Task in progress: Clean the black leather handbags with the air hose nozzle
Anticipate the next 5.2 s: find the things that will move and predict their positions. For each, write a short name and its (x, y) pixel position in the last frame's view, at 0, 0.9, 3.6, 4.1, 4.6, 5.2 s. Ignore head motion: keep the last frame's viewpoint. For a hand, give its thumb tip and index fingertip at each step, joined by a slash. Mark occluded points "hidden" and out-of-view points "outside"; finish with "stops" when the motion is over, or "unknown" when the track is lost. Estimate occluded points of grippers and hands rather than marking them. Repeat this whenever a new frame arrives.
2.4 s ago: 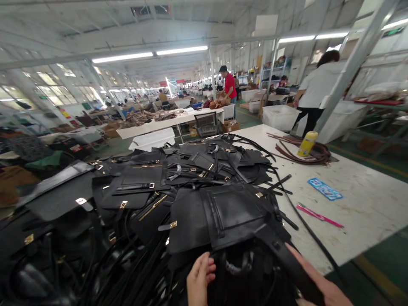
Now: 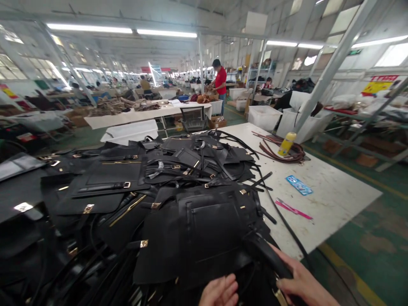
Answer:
black air hose nozzle: (266, 254) (264, 251) hidden (196, 237) (156, 221) (168, 234)
black leather handbag: (199, 238) (202, 240) hidden (171, 259) (157, 268) (170, 259)
left hand: (228, 271)/(233, 273) (241, 260)/(242, 257) unknown

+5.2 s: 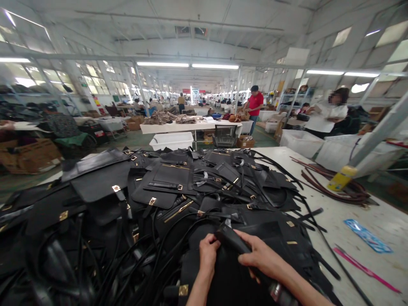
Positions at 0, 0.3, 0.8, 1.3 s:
black air hose nozzle: (234, 241) (247, 244) (255, 235) (247, 261)
black leather handbag: (224, 270) (227, 271) (236, 276) (232, 289)
left hand: (221, 241)/(223, 241) (221, 241)/(222, 239) (220, 242)/(221, 239) (229, 254)/(229, 254)
right hand: (242, 260)/(230, 227) (254, 265)/(243, 231) (265, 257)/(256, 225) (262, 290)/(245, 247)

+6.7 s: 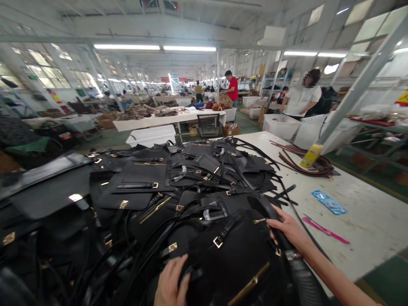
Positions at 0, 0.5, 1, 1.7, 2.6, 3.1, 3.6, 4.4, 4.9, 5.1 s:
black air hose nozzle: (268, 212) (217, 274) (213, 240) (249, 259) (267, 244) (259, 259) (247, 242) (247, 232) (295, 261) (288, 257)
black leather handbag: (229, 259) (218, 277) (206, 272) (205, 233) (211, 235) (211, 238) (212, 240) (212, 236) (171, 183) (159, 167)
left hand: (188, 276)/(189, 258) (186, 269)/(192, 260) (195, 255)/(195, 256) (191, 226)/(191, 226) (195, 239)/(193, 236) (201, 243)/(199, 240) (204, 246)/(200, 245) (204, 249)/(201, 247) unknown
right hand: (269, 220)/(269, 203) outside/(214, 260) (217, 268)/(214, 227) (264, 292)/(249, 248) (273, 268)/(266, 234) (274, 292)/(260, 247) (254, 270)/(248, 233) (257, 264)/(249, 225) (298, 281)/(293, 248) unknown

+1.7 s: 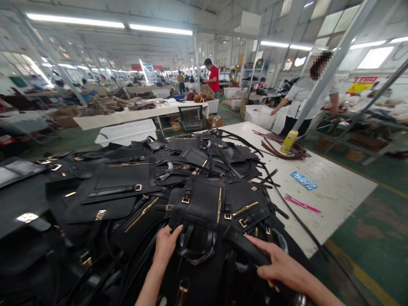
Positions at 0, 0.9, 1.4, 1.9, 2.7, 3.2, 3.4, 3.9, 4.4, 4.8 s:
black air hose nozzle: (245, 247) (260, 229) (255, 245) (242, 231) (242, 221) (285, 238) (279, 236) (264, 232) (250, 211) (243, 229)
black leather handbag: (199, 229) (205, 230) (206, 234) (207, 236) (207, 232) (151, 183) (134, 168) stops
black leather handbag: (250, 214) (250, 214) (250, 214) (250, 214) (250, 214) (250, 214) (250, 214) (235, 209) (234, 207) (236, 203)
left hand: (183, 226)/(183, 225) (188, 238)/(187, 235) (196, 241)/(193, 239) (199, 244)/(195, 243) (200, 247)/(196, 245) unknown
right hand: (262, 275)/(244, 236) (268, 250)/(258, 220) (271, 272)/(253, 233) (251, 257)/(242, 222) (254, 251)/(243, 215) (290, 257)/(282, 228) unknown

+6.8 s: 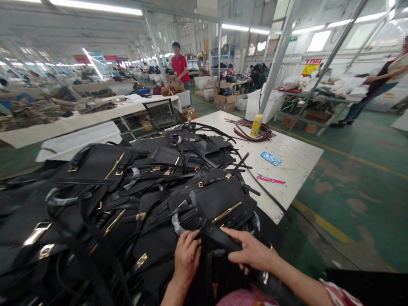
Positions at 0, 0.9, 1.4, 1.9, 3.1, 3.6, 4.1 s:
black air hose nozzle: (221, 238) (228, 257) (220, 237) (231, 249) (206, 211) (192, 205) (254, 196)
left hand: (199, 246)/(203, 244) (203, 237)/(207, 240) (200, 236)/(203, 241) (199, 239)/(203, 243) unknown
right hand: (235, 260)/(221, 228) (247, 280)/(227, 243) (236, 262)/(223, 228) (250, 280)/(230, 242) (209, 217)/(199, 210) (198, 217)/(191, 207) (258, 204)/(253, 187)

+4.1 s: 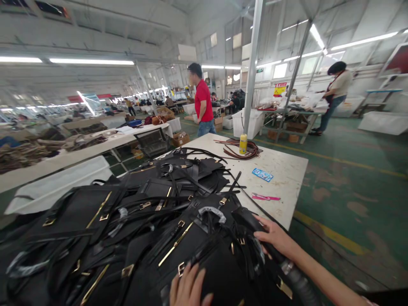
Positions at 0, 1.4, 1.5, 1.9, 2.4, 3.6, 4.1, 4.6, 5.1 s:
black air hose nozzle: (251, 224) (252, 232) (255, 242) (239, 256) (242, 239) (266, 259) (272, 253) (238, 241) (247, 247)
black leather handbag: hidden (192, 277) (189, 275) (182, 276) (181, 276) (166, 226) (182, 267) (176, 261) (174, 265)
right hand: (256, 234)/(248, 214) (256, 248)/(249, 222) (260, 257)/(251, 229) (250, 274)/(235, 247) (250, 251)/(241, 232) (275, 281)/(268, 249) (279, 274)/(275, 244) (240, 250)/(232, 229) (253, 256)/(244, 235)

